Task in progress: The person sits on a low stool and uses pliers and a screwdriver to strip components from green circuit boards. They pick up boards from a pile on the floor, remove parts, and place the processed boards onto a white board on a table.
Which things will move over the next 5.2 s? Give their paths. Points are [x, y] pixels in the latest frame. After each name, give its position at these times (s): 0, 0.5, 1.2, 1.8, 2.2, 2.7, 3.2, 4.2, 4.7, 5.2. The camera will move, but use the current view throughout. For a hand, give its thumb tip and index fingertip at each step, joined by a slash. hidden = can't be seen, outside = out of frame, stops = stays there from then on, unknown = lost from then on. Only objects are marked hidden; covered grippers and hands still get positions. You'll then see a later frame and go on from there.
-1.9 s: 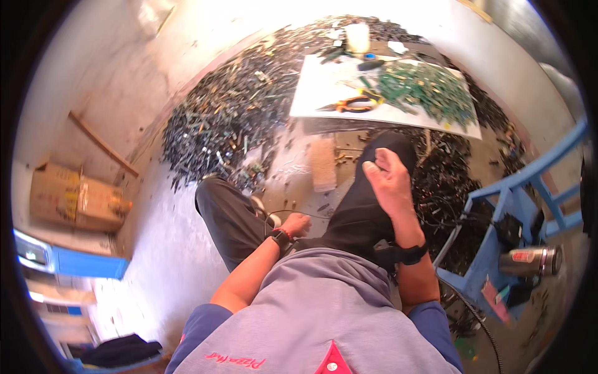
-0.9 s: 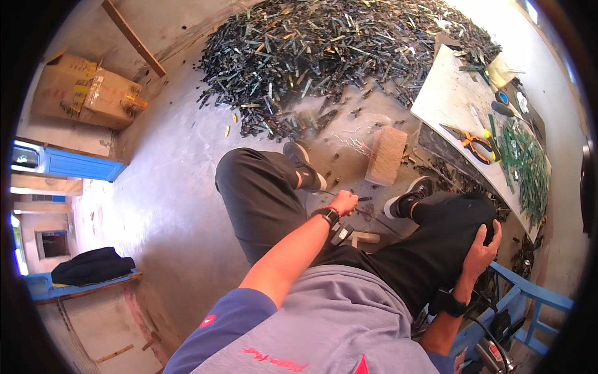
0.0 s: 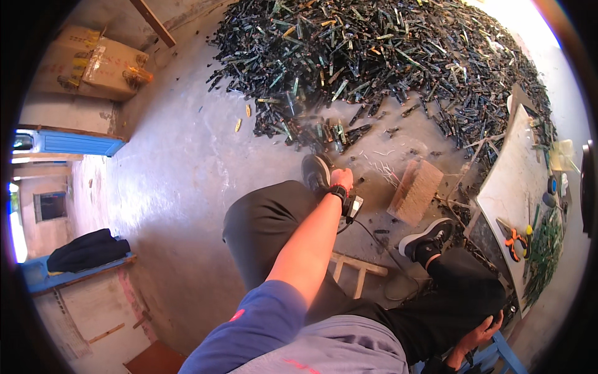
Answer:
narrow green and black circuit board strip: hidden hidden hidden hidden hidden hidden hidden [373, 241] [398, 259] [414, 259]
left hand: [347, 170]/[349, 178] [339, 158]/[340, 168] [343, 153]/[342, 164] [344, 152]/[347, 161] [342, 152]/[347, 162] [338, 156]/[342, 162] [342, 165]/[349, 173] [369, 224]/[363, 239] [391, 237]/[382, 252] [398, 249]/[388, 268]
right hand: [493, 318]/[501, 311] [495, 325]/[503, 321] [493, 329]/[498, 328] [493, 330]/[496, 330] [491, 334]/[497, 330] [493, 327]/[500, 320] [492, 319]/[503, 313] [371, 251]/[376, 237] [397, 268]/[403, 253] [438, 259]/[430, 251]

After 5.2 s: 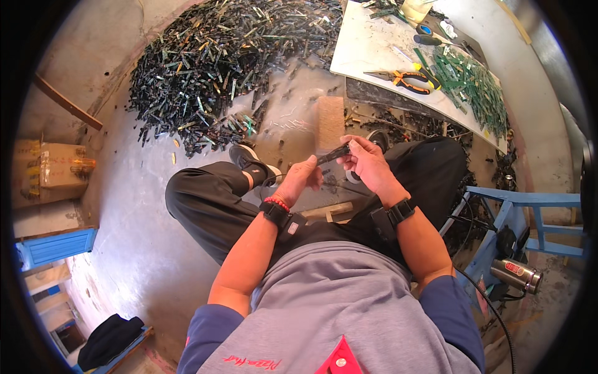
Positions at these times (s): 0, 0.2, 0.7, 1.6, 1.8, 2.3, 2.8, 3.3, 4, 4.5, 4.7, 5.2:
narrow green and black circuit board strip: [333, 155] [334, 154] [336, 155] [335, 157] [336, 157] [329, 168] [326, 168] [324, 170] [324, 173] [320, 171] stops
left hand: [312, 154]/[319, 177] [315, 156]/[322, 181] [320, 160]/[328, 185] [322, 163]/[329, 183] [322, 163]/[330, 182] [323, 163]/[334, 176] [319, 159]/[332, 174] [318, 157]/[332, 173] [321, 156]/[335, 171] [317, 157]/[325, 178] [312, 155]/[316, 178] [317, 156]/[320, 180]
right hand: [353, 142]/[343, 141] [355, 139]/[343, 138] [354, 137]/[344, 142] [351, 139]/[341, 140] [351, 139]/[340, 142] [340, 146]/[330, 152] [338, 148]/[330, 150] [337, 152]/[329, 151] [336, 152]/[328, 153] [337, 151]/[331, 152] [371, 125]/[375, 117] [407, 94]/[409, 72]

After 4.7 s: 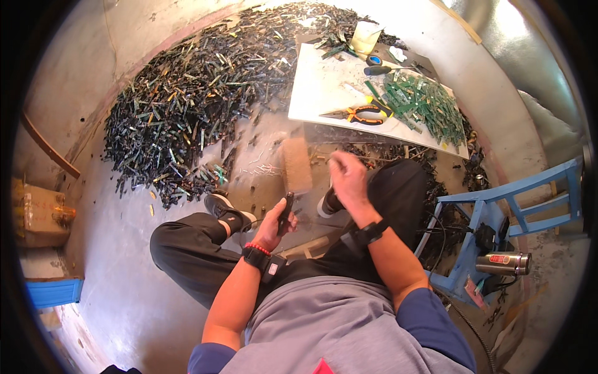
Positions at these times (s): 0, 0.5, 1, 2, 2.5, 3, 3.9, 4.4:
orange and black needle-nose pliers: [355, 114] [355, 115] [334, 172] [302, 210] [301, 209] [299, 210] [302, 210] [319, 201]
narrow green and black circuit board strip: [285, 211] [289, 210] [281, 203] [279, 199] [279, 200] [280, 200] [278, 202] [286, 215]
right hand: [332, 163]/[335, 155] [363, 127]/[362, 106] [343, 182]/[332, 187] [313, 229]/[311, 210] [309, 231]/[313, 213] [309, 231]/[315, 214] [312, 226]/[315, 212] [334, 198]/[328, 192]

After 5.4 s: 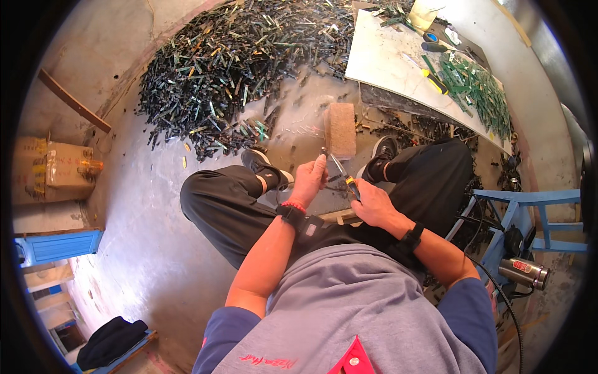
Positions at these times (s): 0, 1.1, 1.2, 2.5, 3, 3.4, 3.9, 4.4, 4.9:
orange and black needle-nose pliers: [349, 180] [346, 174] [346, 174] [363, 175] [361, 174] [356, 184] [350, 182] [354, 176] [402, 90]
left hand: [324, 155]/[327, 177] [329, 158]/[323, 171] [329, 158]/[323, 171] [330, 169]/[323, 191] [330, 163]/[327, 186] [328, 161]/[326, 181] [328, 161]/[323, 178] [328, 159]/[327, 178] [316, 154]/[324, 176]
right hand: [355, 199]/[356, 186] [354, 192]/[360, 178] [355, 192]/[360, 178] [375, 191]/[370, 178] [371, 196]/[357, 188] [362, 203]/[358, 198] [357, 202]/[353, 194] [356, 193]/[357, 183] [397, 100]/[413, 93]

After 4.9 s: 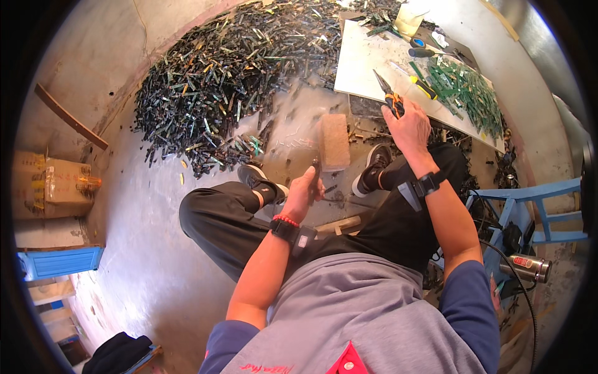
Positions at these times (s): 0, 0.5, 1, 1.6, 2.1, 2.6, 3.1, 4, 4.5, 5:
orange and black needle-nose pliers: [392, 98] [388, 84] stops
narrow green and black circuit board strip: [314, 176] [314, 178] [331, 179] [329, 189] [329, 188] [326, 194] [320, 193] [342, 184] [342, 176] [342, 175]
left hand: [310, 167]/[319, 188] [309, 168]/[318, 191] [331, 178]/[333, 195] [324, 171]/[337, 190] [325, 175]/[336, 188] [323, 173]/[333, 192] [314, 169]/[325, 187] [333, 181]/[336, 198] [331, 177]/[333, 198] [332, 178]/[331, 200]
right hand: [387, 109]/[403, 100] [383, 91]/[398, 85] [337, 177]/[333, 179] [343, 174]/[333, 172] [344, 172]/[335, 168] [337, 174]/[334, 177] [323, 200]/[320, 209] [353, 172]/[355, 179] [354, 169]/[348, 176] [355, 168]/[348, 173]

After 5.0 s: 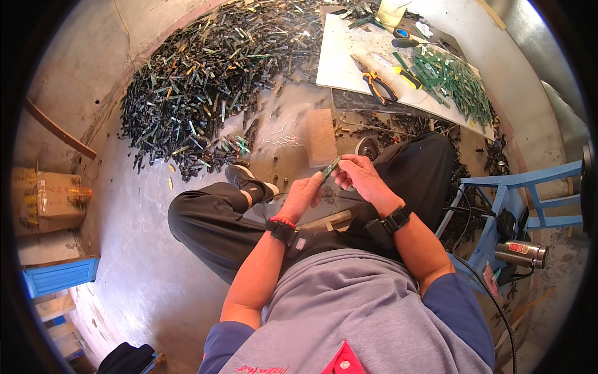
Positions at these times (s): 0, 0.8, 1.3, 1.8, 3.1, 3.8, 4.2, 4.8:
narrow green and black circuit board strip: [329, 170] [334, 174] [328, 177] [331, 175] [330, 205] [330, 208] [324, 202] [324, 195]
left hand: [319, 173]/[319, 196] [325, 177]/[321, 198] [317, 175]/[319, 199] [321, 178]/[322, 201] [322, 184]/[314, 204] [324, 186]/[314, 204] [316, 177]/[311, 198] [311, 177]/[310, 192]
right hand: [342, 162]/[335, 168] [344, 165]/[335, 167] [341, 165]/[332, 164] [346, 166]/[334, 166] [350, 201]/[343, 210] [351, 210]/[348, 217] [342, 204]/[337, 210] [342, 192]/[335, 198]

